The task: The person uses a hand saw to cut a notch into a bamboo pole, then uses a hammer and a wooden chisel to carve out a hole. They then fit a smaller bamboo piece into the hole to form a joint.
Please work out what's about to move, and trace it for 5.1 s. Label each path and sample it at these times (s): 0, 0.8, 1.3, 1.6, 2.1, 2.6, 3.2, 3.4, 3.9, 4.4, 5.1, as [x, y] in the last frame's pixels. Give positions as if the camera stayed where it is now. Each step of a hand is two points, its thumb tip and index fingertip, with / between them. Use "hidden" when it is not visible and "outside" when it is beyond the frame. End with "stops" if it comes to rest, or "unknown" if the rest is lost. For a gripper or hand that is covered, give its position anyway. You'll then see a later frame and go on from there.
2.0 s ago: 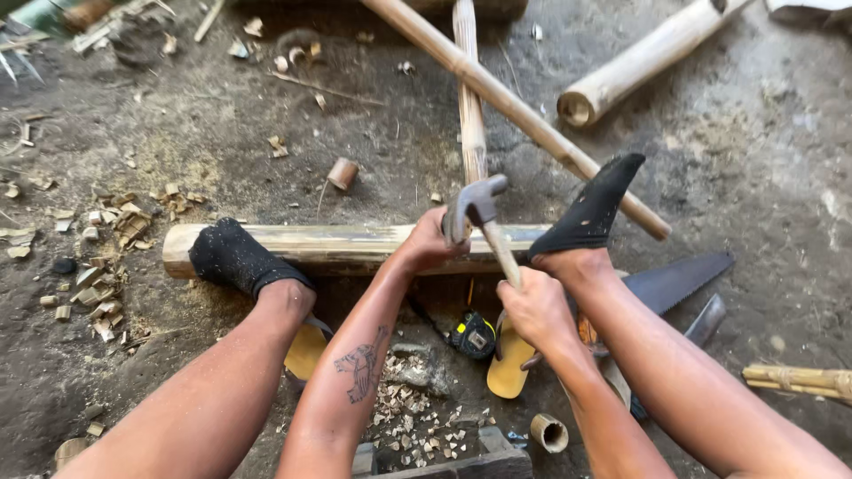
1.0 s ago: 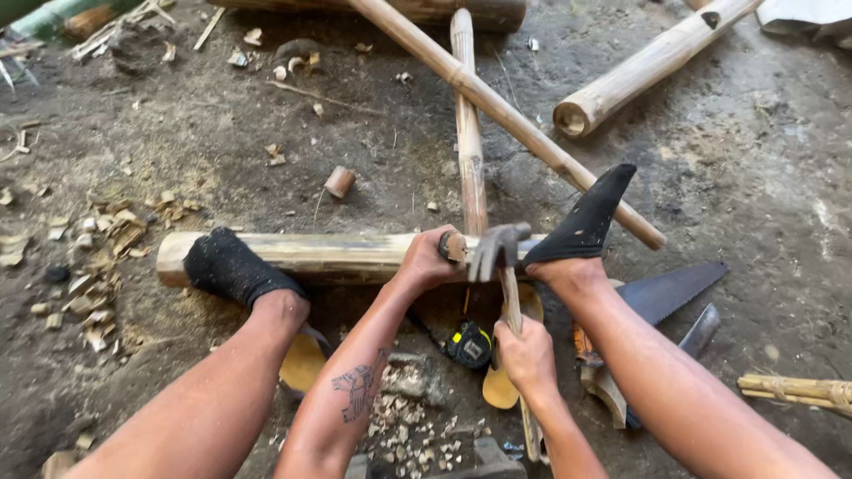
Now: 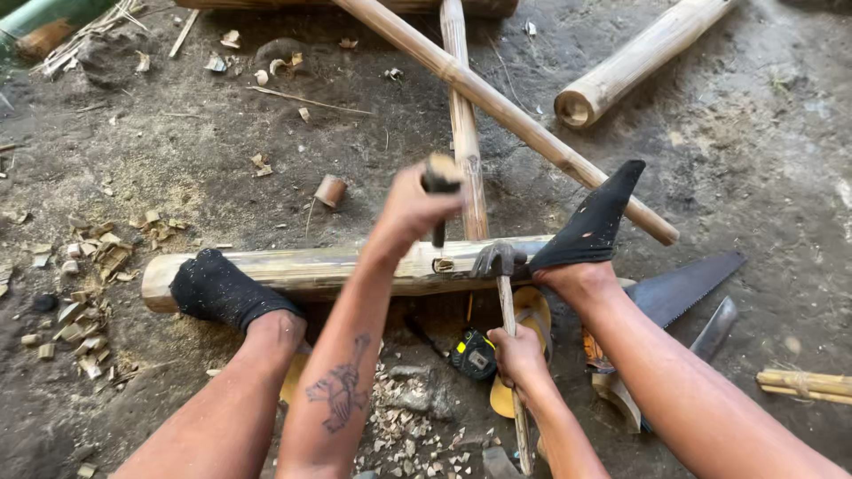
claw hammer with wooden handle: [506, 303] [573, 272] [472, 222] [459, 253] [478, 274] [508, 290] [513, 301] [520, 286] [528, 268] [502, 249] [501, 300]
wooden-handled chisel: [441, 190] [436, 226] [428, 233] [426, 251] [444, 272] [452, 307] [405, 209] [407, 225] [417, 239] [430, 248] [423, 239]
left hand: [458, 200]/[450, 187] [457, 234]/[449, 223] [450, 240]/[439, 229] [454, 251]/[447, 239] [461, 270]/[444, 249] [463, 310]/[457, 301] [419, 224]/[393, 196] [423, 231]/[406, 207] [444, 237]/[435, 229] [456, 257]/[448, 239] [443, 228]/[434, 214]
right hand: [533, 252]/[553, 248] [539, 306]/[558, 328] [493, 280]/[503, 292] [481, 292]/[493, 296] [486, 312]/[497, 321] [499, 318]/[508, 331] [498, 316]/[506, 333] [503, 309]/[511, 326] [509, 299]/[517, 317] [495, 291]/[504, 304] [495, 320]/[499, 325]

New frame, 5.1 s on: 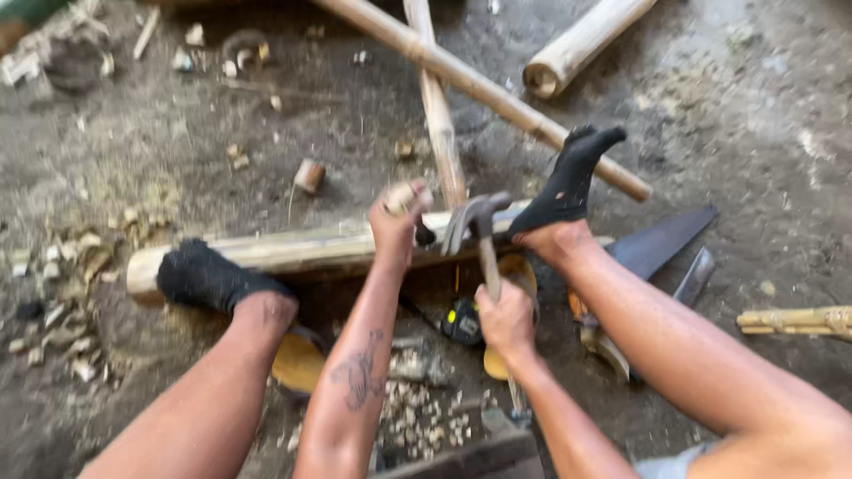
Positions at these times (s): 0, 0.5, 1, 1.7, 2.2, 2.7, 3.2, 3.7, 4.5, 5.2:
claw hammer with wooden handle: [487, 259] [480, 253] [486, 244] [486, 244] [486, 247] [491, 245] [506, 209] [501, 201] [482, 227] [512, 236]
wooden-handled chisel: [406, 205] [397, 201] [403, 202] [408, 200] [407, 202] [403, 192] [423, 206] [447, 204] [444, 214] [387, 197]
left hand: [425, 193]/[415, 180] [419, 197]/[412, 188] [420, 202]/[411, 188] [424, 203]/[415, 188] [424, 204]/[415, 187] [422, 196]/[416, 182] [440, 208]/[436, 194] [462, 218]/[455, 206] [460, 225]/[459, 200] [405, 188]/[391, 177]
right hand: [481, 279]/[486, 284] [477, 279]/[483, 284] [481, 271]/[484, 282] [480, 270]/[484, 282] [481, 274]/[485, 285] [486, 271]/[488, 283] [502, 245]/[508, 261] [509, 245]/[511, 255] [490, 255]/[494, 263] [503, 276]/[509, 292]

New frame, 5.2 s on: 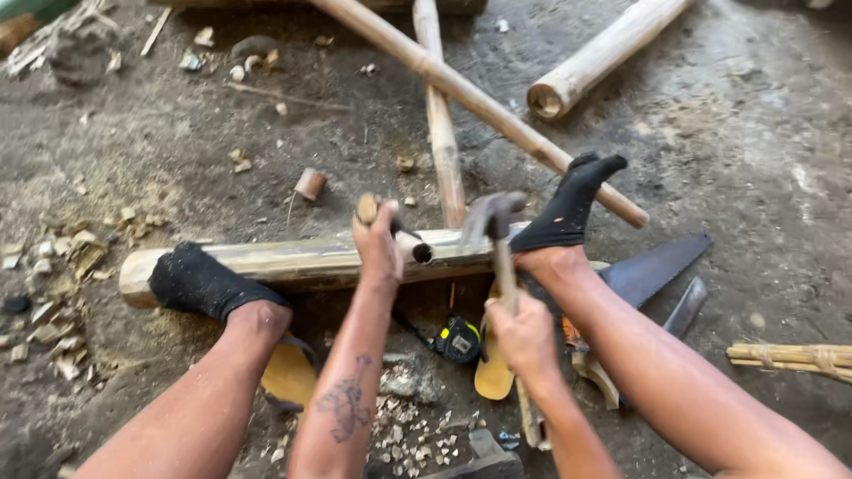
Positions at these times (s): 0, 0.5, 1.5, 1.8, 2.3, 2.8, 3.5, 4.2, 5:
claw hammer with wooden handle: [503, 263] [536, 267] [530, 260] [530, 256] [533, 255] [531, 251] [588, 260] [558, 256] [558, 260]
wooden-handled chisel: [381, 217] [480, 239] [475, 236] [474, 234] [477, 233] [474, 224] [468, 231] [489, 238] [480, 244]
left hand: [399, 209]/[386, 197] [491, 241]/[484, 210] [505, 239]/[492, 213] [503, 240]/[490, 212] [499, 238]/[487, 211] [501, 220]/[486, 203] [491, 230]/[473, 209] [513, 244]/[500, 223] [502, 249]/[492, 227]
right hand: [493, 304]/[498, 320] [517, 300]/[527, 313] [515, 291]/[525, 302] [515, 289]/[526, 300] [517, 287]/[527, 297] [517, 283]/[525, 294] [536, 267]/[545, 285] [530, 278]/[539, 288] [531, 274]/[541, 287]

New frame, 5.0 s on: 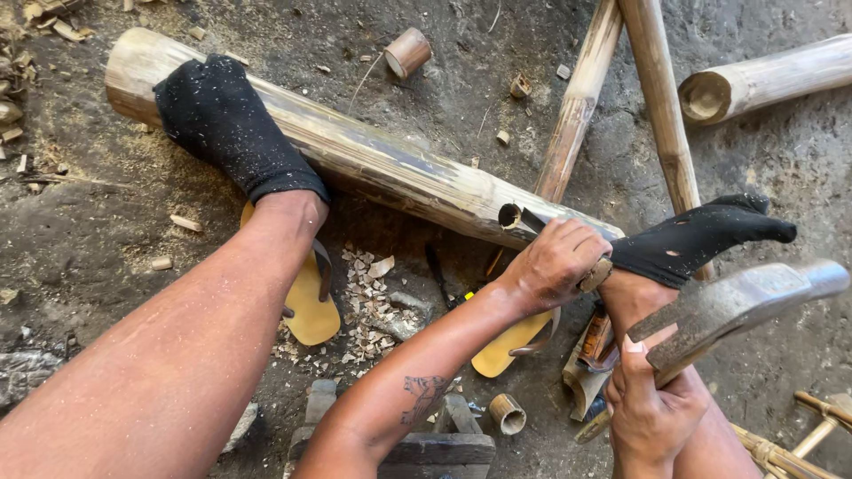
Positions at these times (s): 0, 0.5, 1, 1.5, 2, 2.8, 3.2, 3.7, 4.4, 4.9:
claw hammer with wooden handle: [679, 349] [612, 299] [636, 327] [635, 324] [633, 326] [601, 294] [601, 291] [618, 317] [622, 317] [584, 312]
wooden-handled chisel: [570, 253] [559, 235] [562, 250] [564, 250] [564, 252] [551, 234] [544, 231] [565, 242] [563, 243] [556, 118]
left hand: [588, 272]/[603, 248] [587, 263]/[593, 233] [589, 265]/[593, 245] [590, 265]/[594, 245] [589, 265]/[596, 247] [601, 258]/[593, 229] [601, 251]/[596, 224] [593, 243]/[588, 221] [582, 248]/[579, 227] [572, 163]/[566, 113]
right hand: [633, 339]/[633, 357] [586, 314]/[579, 339] [594, 321]/[585, 331] [592, 320]/[581, 335] [588, 322]/[582, 335] [577, 314]/[568, 332] [571, 309]/[566, 330] [575, 308]/[569, 326] [567, 304]/[567, 317] [556, 328]/[552, 349]

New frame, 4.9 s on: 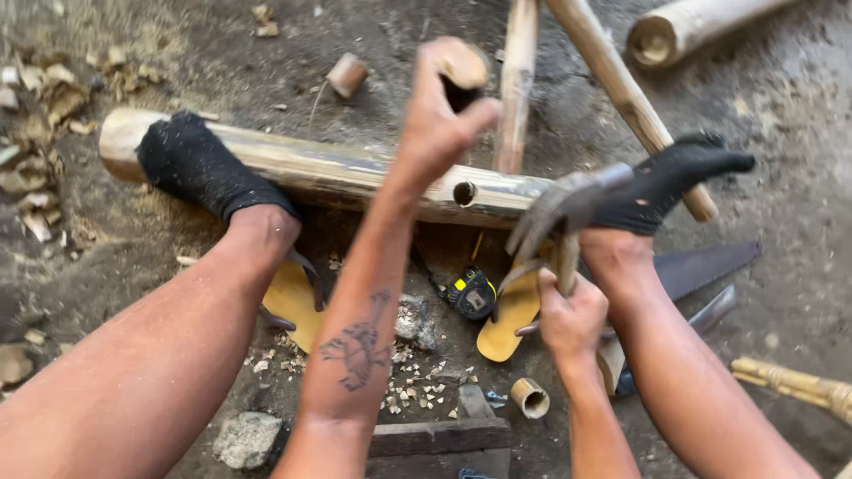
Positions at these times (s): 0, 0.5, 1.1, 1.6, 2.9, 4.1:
claw hammer with wooden handle: [568, 249] [551, 219] [552, 219] [555, 220] [509, 198] [549, 199]
wooden-handled chisel: [461, 82] [450, 132] [442, 137] [445, 137] [460, 172] [460, 139]
left hand: [491, 114]/[469, 75] [474, 150]/[469, 126] [467, 148]/[459, 125] [469, 150]/[463, 128] [485, 185]/[490, 155] [485, 161]/[487, 134]
right hand: [545, 271]/[550, 294] [536, 253]/[536, 274] [536, 249]/[535, 274] [537, 250]/[537, 273] [520, 234]/[522, 244] [535, 230]/[535, 255]

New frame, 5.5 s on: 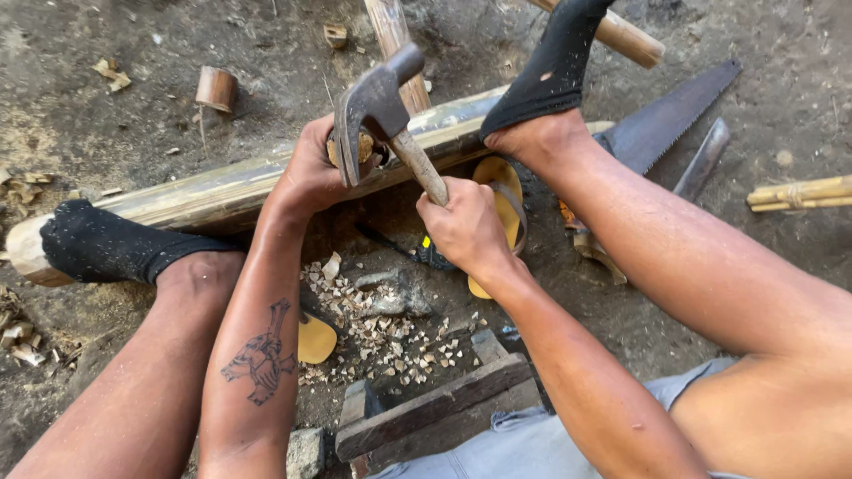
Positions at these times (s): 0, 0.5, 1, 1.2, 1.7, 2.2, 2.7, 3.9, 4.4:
claw hammer with wooden handle: [405, 149] [413, 161] [428, 28] [434, 13] [427, 83] [436, 95] [408, 112] [399, 112] [402, 123]
wooden-handled chisel: [357, 150] [319, 107] [275, 58] [319, 73] [367, 87] [359, 91] [345, 103] hidden hidden
left hand: [379, 158]/[374, 139] [383, 160]/[384, 141] [291, 52]/[264, 30] [339, 69]/[324, 48] [403, 96]/[396, 88] [395, 98]/[380, 92] [388, 115]/[368, 101] [400, 142]/[386, 130] [397, 150]/[378, 125]
right hand: [422, 192]/[434, 208] [423, 197]/[436, 214] [450, 121]/[472, 123] [482, 70]/[514, 64] [446, 123]/[459, 131] [453, 128]/[470, 138] [449, 132]/[468, 133] [436, 134]/[444, 137] [436, 145]/[438, 137]

